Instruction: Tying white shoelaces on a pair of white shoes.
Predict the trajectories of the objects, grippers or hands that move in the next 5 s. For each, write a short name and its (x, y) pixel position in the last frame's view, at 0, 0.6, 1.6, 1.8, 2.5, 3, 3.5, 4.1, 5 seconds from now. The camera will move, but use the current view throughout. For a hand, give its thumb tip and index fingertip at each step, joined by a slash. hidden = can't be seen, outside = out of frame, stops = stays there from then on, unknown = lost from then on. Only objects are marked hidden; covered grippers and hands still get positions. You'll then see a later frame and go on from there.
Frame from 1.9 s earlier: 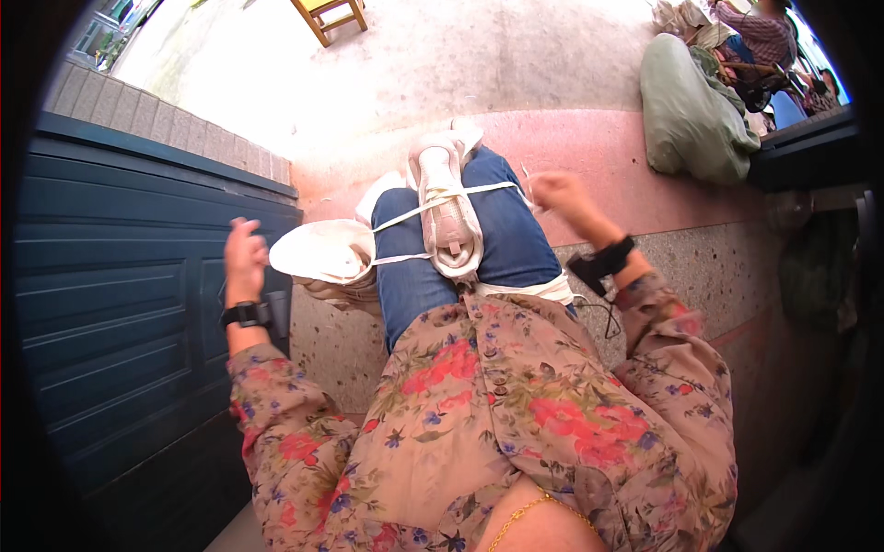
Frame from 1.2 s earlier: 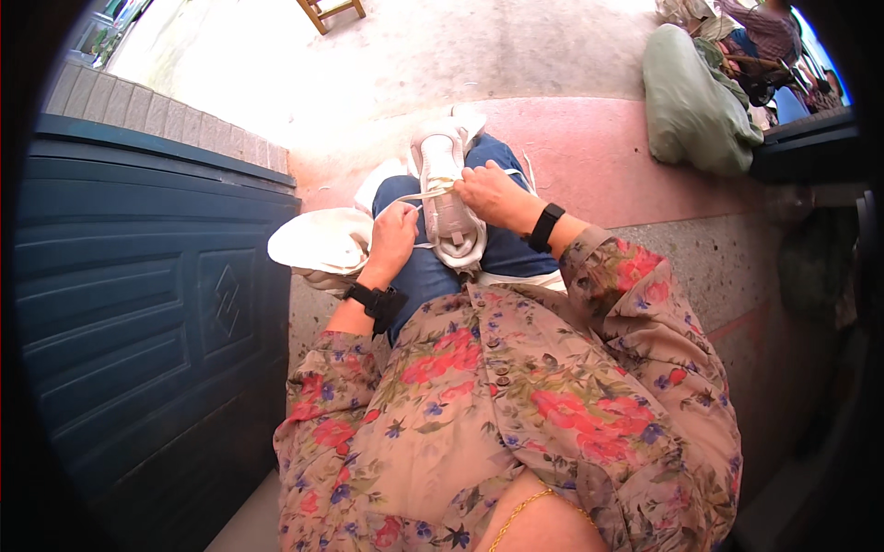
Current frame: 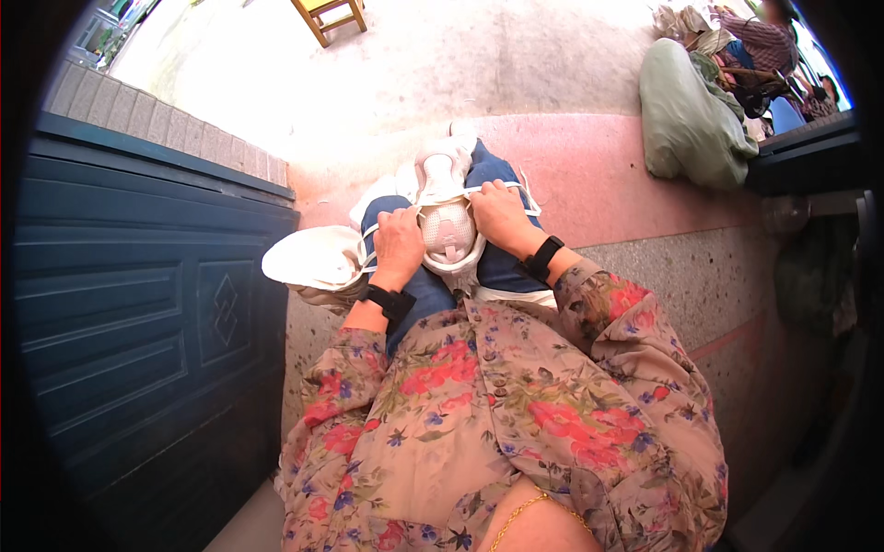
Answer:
white shoelace: (445, 200) (456, 191) (474, 190) (465, 198) (455, 191) (472, 192) (446, 192) (445, 193) (444, 201)
left hand: (413, 223)/(412, 215) (439, 179)/(438, 177) (425, 215)/(420, 218) (437, 214)/(433, 217) (441, 204)/(439, 185) (471, 191)/(466, 187) (427, 142)/(437, 146) (433, 205)/(431, 190) (298, 237)/(294, 242)
right hand: (476, 208)/(479, 205) (471, 212)/(466, 206) (510, 126)/(508, 130) (476, 164)/(473, 170) (469, 209)/(458, 192) (488, 158)/(485, 161) (467, 208)/(466, 209) (458, 204)/(456, 201) (500, 169)/(490, 175)

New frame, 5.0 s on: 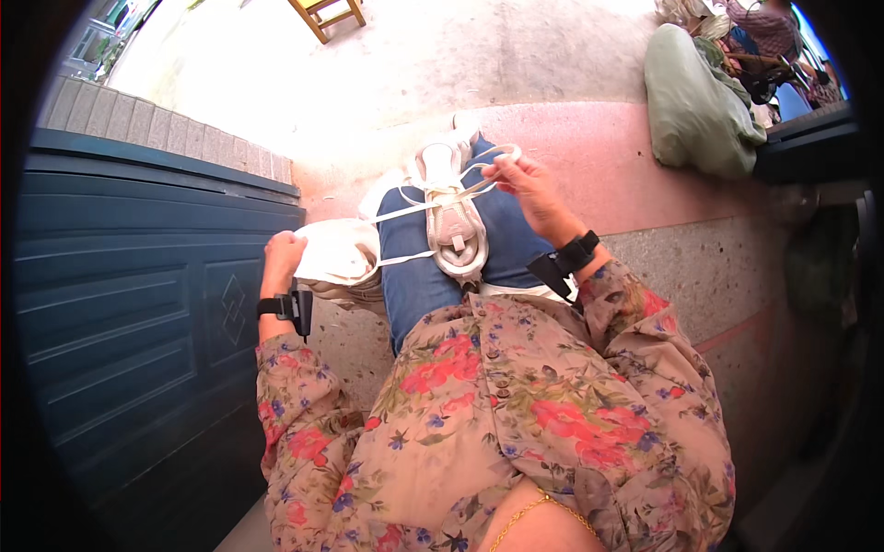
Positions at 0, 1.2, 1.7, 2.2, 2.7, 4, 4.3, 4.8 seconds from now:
left hand: (300, 236)/(297, 242) (431, 188)/(435, 185) (436, 206)/(430, 198) (415, 226)/(412, 222) (376, 200)/(387, 206) (424, 230)/(425, 227) (421, 223)/(425, 220) (344, 167)/(351, 173)
right hand: (502, 161)/(492, 168) (667, 185)/(661, 180) (707, 200)/(702, 198) (486, 164)/(481, 158) (486, 167)/(489, 168) (530, 181)/(530, 172) (516, 210)/(512, 204) (507, 211)/(498, 203)

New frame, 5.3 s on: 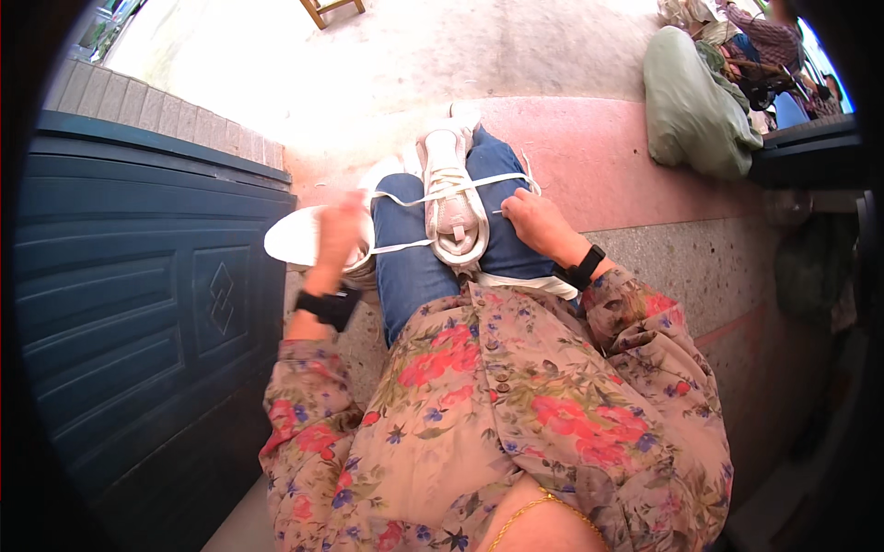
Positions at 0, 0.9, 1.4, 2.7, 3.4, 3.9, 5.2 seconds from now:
white sneaker: (452, 200) (453, 203) (454, 203) (456, 208) (450, 206) (449, 205) (456, 224)
white shoelace: (450, 188) (448, 186) (450, 185) (454, 180) (472, 185) (444, 190) (454, 163)
left hand: (360, 198)/(362, 202) (427, 202)/(422, 204) (433, 203)/(428, 205) (466, 163)/(459, 142) (421, 170)/(421, 162) (414, 196)/(410, 193) (474, 208)/(486, 203)
right hand: (511, 213)/(509, 213) (482, 201)/(477, 201) (478, 200)/(487, 201) (475, 205)/(475, 200) (632, 53)/(619, 50) (449, 210)/(438, 213) (470, 49)/(447, 56)

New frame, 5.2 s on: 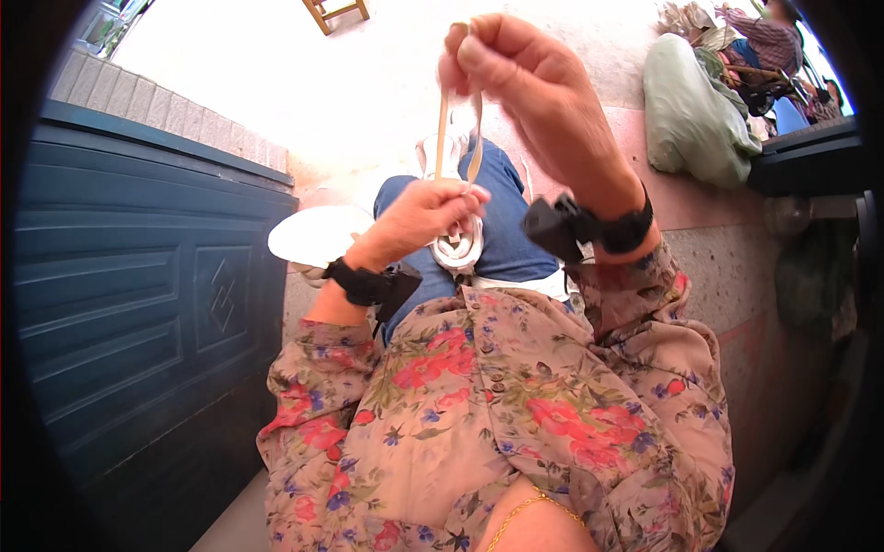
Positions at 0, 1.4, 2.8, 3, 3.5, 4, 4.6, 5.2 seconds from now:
white shoelace: (454, 163) (448, 191) (452, 174) (445, 177) (472, 188) stops
white sneaker: (318, 236) (318, 236) (318, 236) (318, 236) (317, 246) (298, 188) (383, 146) (411, 160)
stack of white shoe uppers: (325, 275) (325, 275) (325, 275) (325, 275) (325, 275) (325, 275) (341, 190) (324, 184)
left hand: (472, 206)/(484, 202) (421, 212)/(418, 215) (450, 152)/(448, 158) (437, 142)/(437, 148) (278, 249)/(277, 246) (287, 148)/(280, 126) (368, 198)/(365, 189) (364, 194)/(367, 185)
right hand: (467, 48)/(446, 54) (481, 214)/(478, 214) (462, 151)/(461, 152) (453, 134)/(455, 135) (569, 168)/(565, 165) (359, 216)/(360, 204) (393, 178)/(389, 178) (421, 171)/(407, 171)

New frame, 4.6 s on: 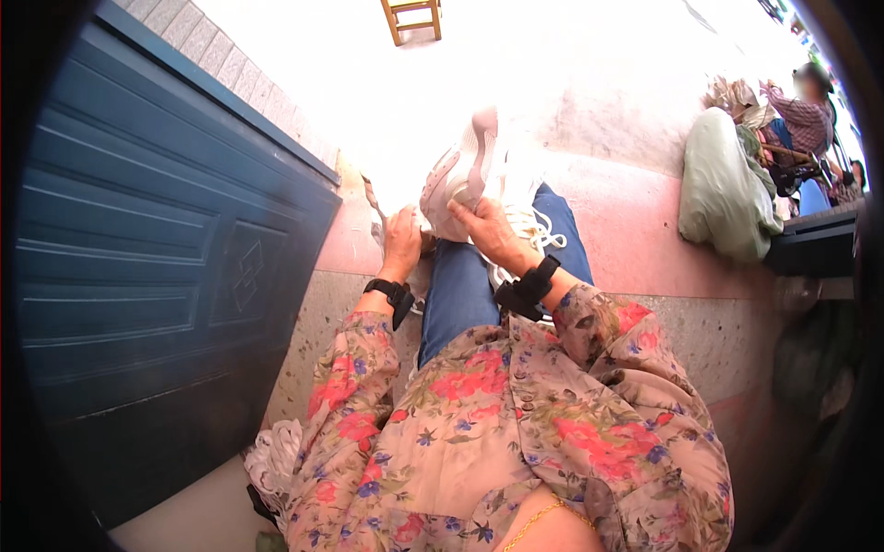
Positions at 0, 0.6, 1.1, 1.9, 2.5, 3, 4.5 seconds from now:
white sneaker: (460, 177) (479, 195) (518, 225) (498, 226) (496, 229) (499, 232) (504, 232)
stack of white shoe uppers: (394, 207) (379, 197) (373, 248) stops
left hand: (415, 219)/(412, 210) (413, 215)/(417, 207) (495, 278)/(499, 257) (488, 282)/(493, 275) (483, 244)/(462, 241) (481, 239)/(469, 242) (517, 230)/(515, 237)
right hand: (451, 207)/(445, 205) (479, 205)/(464, 202) (554, 205)/(534, 200) (522, 248)/(524, 248) (517, 259)/(523, 256) (523, 257)/(528, 255) (532, 222)/(526, 212)

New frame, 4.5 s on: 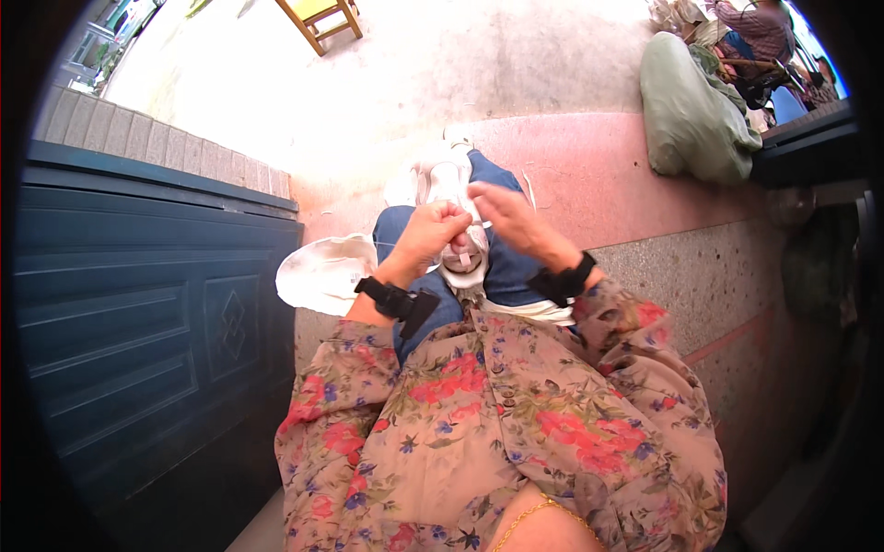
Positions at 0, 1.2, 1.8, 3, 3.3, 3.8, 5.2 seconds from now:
white shoelace: (470, 225) (454, 203) (442, 199) (460, 193) stops
left hand: (467, 216)/(467, 223) (451, 200)/(438, 199) (443, 201)/(436, 200) (176, 262)/(178, 273) (443, 204)/(441, 203) (461, 197)/(462, 203) (440, 206)/(438, 202)
right hand: (480, 204)/(473, 194) (459, 195)/(461, 195) (454, 199)/(445, 192) (724, 155)/(715, 146) (485, 217)/(482, 217) (475, 201)/(474, 202) (478, 214)/(479, 208)

